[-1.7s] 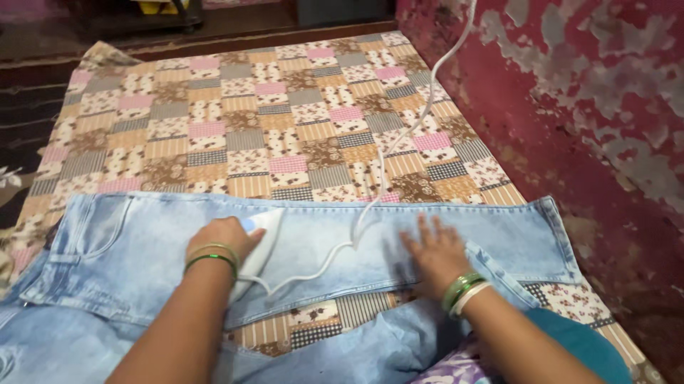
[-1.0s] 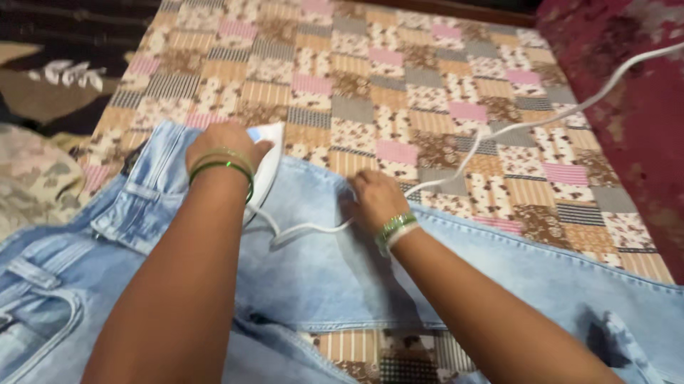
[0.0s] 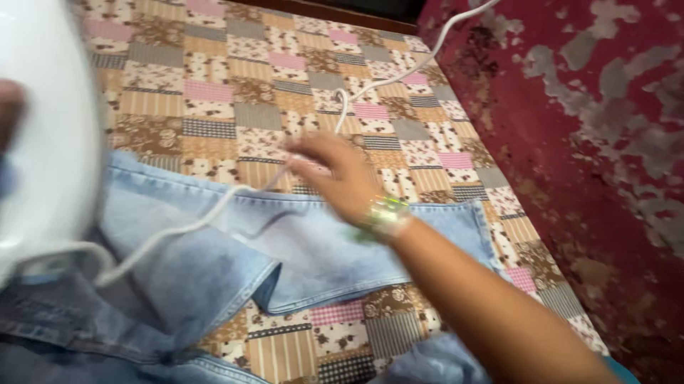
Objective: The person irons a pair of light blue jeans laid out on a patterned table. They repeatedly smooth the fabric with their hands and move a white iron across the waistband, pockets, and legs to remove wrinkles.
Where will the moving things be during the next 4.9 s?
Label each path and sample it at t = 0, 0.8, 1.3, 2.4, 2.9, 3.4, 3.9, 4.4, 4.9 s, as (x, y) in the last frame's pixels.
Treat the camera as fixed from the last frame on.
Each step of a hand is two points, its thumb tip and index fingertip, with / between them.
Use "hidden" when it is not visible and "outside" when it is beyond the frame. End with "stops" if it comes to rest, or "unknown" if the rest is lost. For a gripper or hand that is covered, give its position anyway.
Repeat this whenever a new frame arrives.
white and blue corded iron: (45, 149) (344, 247) (330, 214) (385, 204) (409, 244) (454, 242) (455, 210) (501, 235) (506, 209)
left hand: (88, 128)/(39, 160) (341, 223)/(322, 208) (332, 183)/(312, 170) (388, 172)/(374, 157) (415, 220)/(399, 198) (459, 221)/(443, 201) (463, 188)/(449, 170) (504, 222)/(486, 201) (510, 183)/(499, 165)
right hand: (302, 171)/(296, 154) (461, 267)/(453, 241) (442, 270)/(432, 241) (440, 267)/(445, 265) (488, 248)/(497, 256) (559, 245)/(567, 263) (578, 233)/(574, 246) (589, 231)/(585, 241) (579, 227)/(576, 222)

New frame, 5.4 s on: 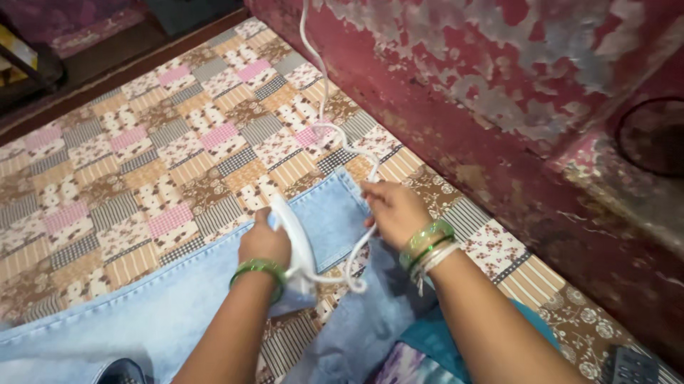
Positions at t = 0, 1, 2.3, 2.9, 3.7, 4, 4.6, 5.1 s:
white and blue corded iron: (291, 245) (237, 271) (182, 304) (154, 328) (206, 354) (221, 338) (222, 283) (269, 279)
left hand: (281, 228)/(267, 210) (218, 255)/(207, 232) (160, 287)/(143, 269) (127, 312)/(101, 304) (193, 335)/(168, 321) (207, 316)/(182, 303) (203, 260)/(181, 247) (256, 256)/(236, 239)
right hand: (373, 202)/(360, 190) (339, 231)/(329, 220) (324, 265)/(317, 228) (331, 271)/(337, 238) (345, 267)/(348, 229) (351, 250)/(371, 216) (368, 243)/(357, 220) (373, 235)/(361, 213)

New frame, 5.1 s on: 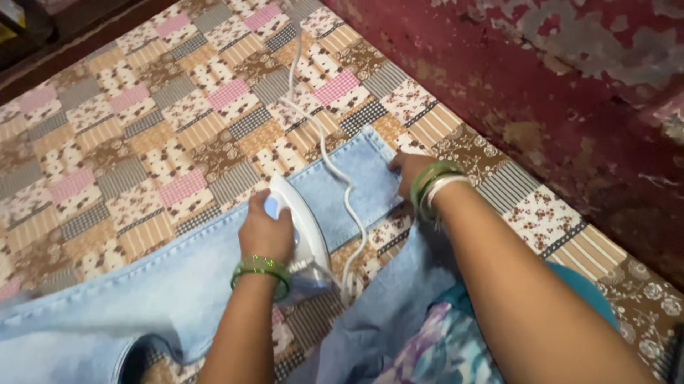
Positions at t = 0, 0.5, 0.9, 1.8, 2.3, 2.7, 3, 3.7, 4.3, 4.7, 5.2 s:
white and blue corded iron: (298, 233) (297, 183) (324, 226) (358, 161) (382, 214) (382, 179) (382, 188) (203, 259) (192, 262) (204, 339) (187, 287)
left hand: (284, 209)/(264, 192) (281, 163)/(261, 150) (316, 211)/(298, 188) (347, 143)/(335, 117) (382, 200)/(367, 174) (373, 158)/(356, 139) (374, 168)/(358, 146) (183, 245)/(162, 233) (161, 241)/(143, 228) (186, 318)/(164, 305) (160, 272)/(138, 260)
right hand: (406, 189)/(394, 166) (372, 199)/(361, 183) (398, 178)/(406, 158) (393, 107)/(419, 60) (418, 106)/(447, 63) (421, 91)/(453, 49) (398, 115)/(419, 74) (341, 218)/(312, 199) (351, 219)/(347, 173) (371, 219)/(370, 172) (366, 212)/(373, 168)

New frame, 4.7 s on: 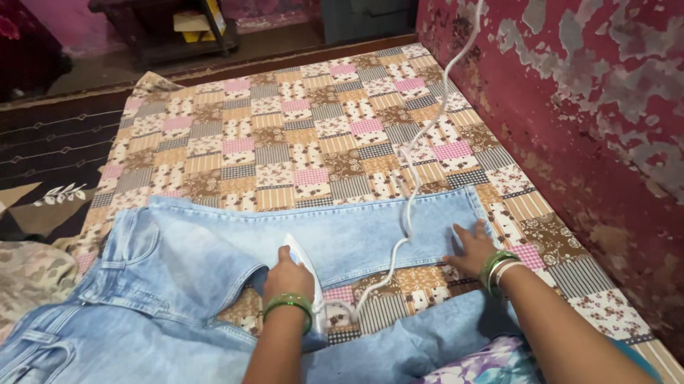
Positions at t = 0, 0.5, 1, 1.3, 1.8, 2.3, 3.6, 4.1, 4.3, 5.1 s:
white and blue corded iron: (308, 283) (301, 246) (296, 207) (334, 156) (410, 105) (414, 113) (395, 125) stops
light blue jeans: (251, 256) (251, 256) (251, 256) (251, 256) (251, 256) (251, 256) (217, 336) (224, 327) (222, 335) (249, 309)
left hand: (300, 263)/(285, 249) (291, 226)/(276, 212) (291, 183)/(277, 168) (338, 135)/(318, 123) (434, 134)/(435, 124) (438, 150)/(441, 140) outside outside outside outside
right hand: (446, 262)/(456, 225) (444, 254)/(460, 223) (421, 243)/(433, 212) (430, 254)/(431, 222) (448, 227)/(462, 202) (446, 236)/(450, 209) (451, 269)/(480, 247) (492, 239)/(493, 234) (519, 246)/(525, 243) (592, 243)/(608, 240)

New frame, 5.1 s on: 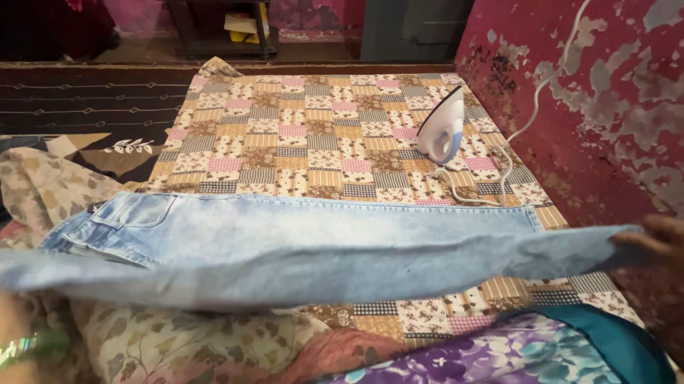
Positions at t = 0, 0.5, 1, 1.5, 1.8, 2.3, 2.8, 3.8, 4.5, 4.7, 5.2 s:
light blue jeans: (310, 256) (321, 229) (286, 239) (317, 240) (309, 238) (316, 231) (307, 237) (318, 217) (297, 216) (303, 214) (361, 214)
left hand: (64, 225)/(17, 206) (201, 190)/(173, 182) unknown
right hand: (605, 246)/(617, 247) (520, 210)/(540, 183) (509, 246)/(519, 254) (523, 241)/(531, 237) (526, 243)/(527, 242) (534, 241)/(530, 243) (526, 250)/(531, 257) (549, 209)/(543, 214) (514, 243)/(511, 251) (500, 245)/(501, 255) (501, 241)/(506, 255)

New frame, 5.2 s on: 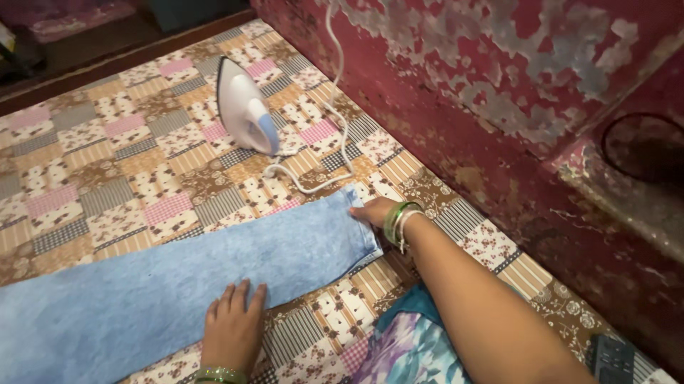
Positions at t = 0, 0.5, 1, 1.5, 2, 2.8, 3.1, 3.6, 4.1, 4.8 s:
light blue jeans: (139, 304) (125, 283) (131, 316) (170, 311) (181, 293) (137, 310) (131, 316) (144, 317) (137, 326) (149, 338)
left hand: (256, 313)/(261, 282) (155, 357)/(144, 301) outside/(102, 351) (149, 265)/(137, 252) (135, 245)/(115, 252) (167, 351)/(167, 315) outside (109, 363)/(91, 338) outside outside
right hand: (349, 213)/(365, 220) (356, 178)/(370, 194) (396, 194)/(415, 190) (395, 197)/(411, 186) (399, 211)/(414, 205) (398, 215)/(411, 197) (401, 214)/(413, 200) (406, 211)/(413, 197) (409, 213)/(414, 200) (427, 214)/(436, 206)

